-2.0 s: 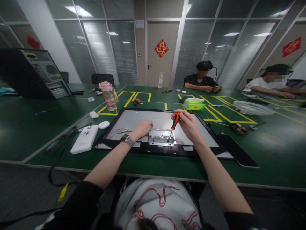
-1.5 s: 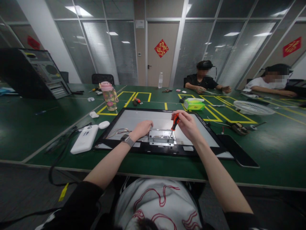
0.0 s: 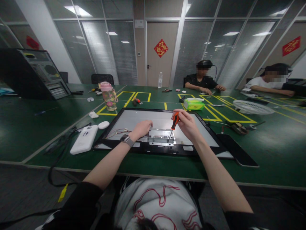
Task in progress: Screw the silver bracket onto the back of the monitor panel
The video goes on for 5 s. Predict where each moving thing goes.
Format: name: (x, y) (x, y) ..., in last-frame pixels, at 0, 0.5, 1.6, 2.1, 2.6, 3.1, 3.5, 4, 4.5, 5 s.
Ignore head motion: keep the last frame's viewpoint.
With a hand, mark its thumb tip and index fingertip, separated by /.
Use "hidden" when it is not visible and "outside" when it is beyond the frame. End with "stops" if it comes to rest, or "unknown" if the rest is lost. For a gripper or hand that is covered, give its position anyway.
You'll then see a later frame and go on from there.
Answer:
right hand: (179, 113)/(175, 112) (178, 114)/(174, 112) (178, 114)/(175, 112) (178, 113)/(173, 112) (174, 118)/(174, 112) (175, 116)/(173, 112) (175, 116)/(172, 112) (174, 116)/(173, 113) (174, 116)/(174, 114) (178, 114)/(175, 114)

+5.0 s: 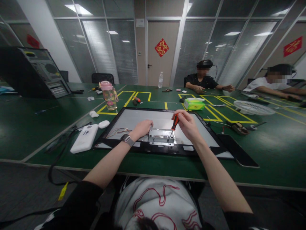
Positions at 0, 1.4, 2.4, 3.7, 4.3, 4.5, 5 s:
orange and black screwdriver: (174, 125) (174, 124) (172, 124) (164, 126) stops
right hand: (178, 114)/(175, 114) (177, 114)/(173, 107) (174, 119)/(171, 108) (166, 122)/(167, 113) (165, 122)/(165, 113) (165, 122)/(163, 113) (168, 119)/(164, 111)

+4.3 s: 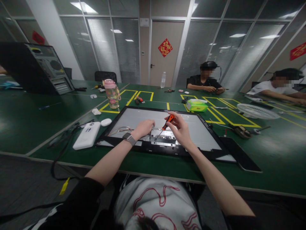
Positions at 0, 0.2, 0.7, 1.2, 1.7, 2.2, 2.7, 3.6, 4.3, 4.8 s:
right hand: (168, 123)/(168, 114) (168, 123)/(166, 113) (171, 120)/(168, 111) (172, 118)/(168, 111) (174, 116)/(169, 112) (174, 117)/(168, 113) (169, 121)/(169, 114) stops

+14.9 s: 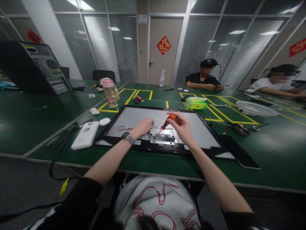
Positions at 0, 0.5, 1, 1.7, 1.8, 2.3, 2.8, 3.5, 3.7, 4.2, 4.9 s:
orange and black screwdriver: (165, 125) (165, 125) (165, 126) (165, 125) (165, 125) (165, 125) (165, 125) (164, 123) (170, 122) (175, 124) (174, 124)
right hand: (168, 119)/(167, 113) (169, 118)/(167, 116) (172, 118)/(168, 116) (173, 116)/(169, 114) (171, 118)/(168, 115) (171, 118)/(167, 113) (169, 119)/(167, 112) (168, 120)/(167, 108) (173, 116)/(176, 107) (175, 116)/(176, 110) (175, 116)/(174, 112)

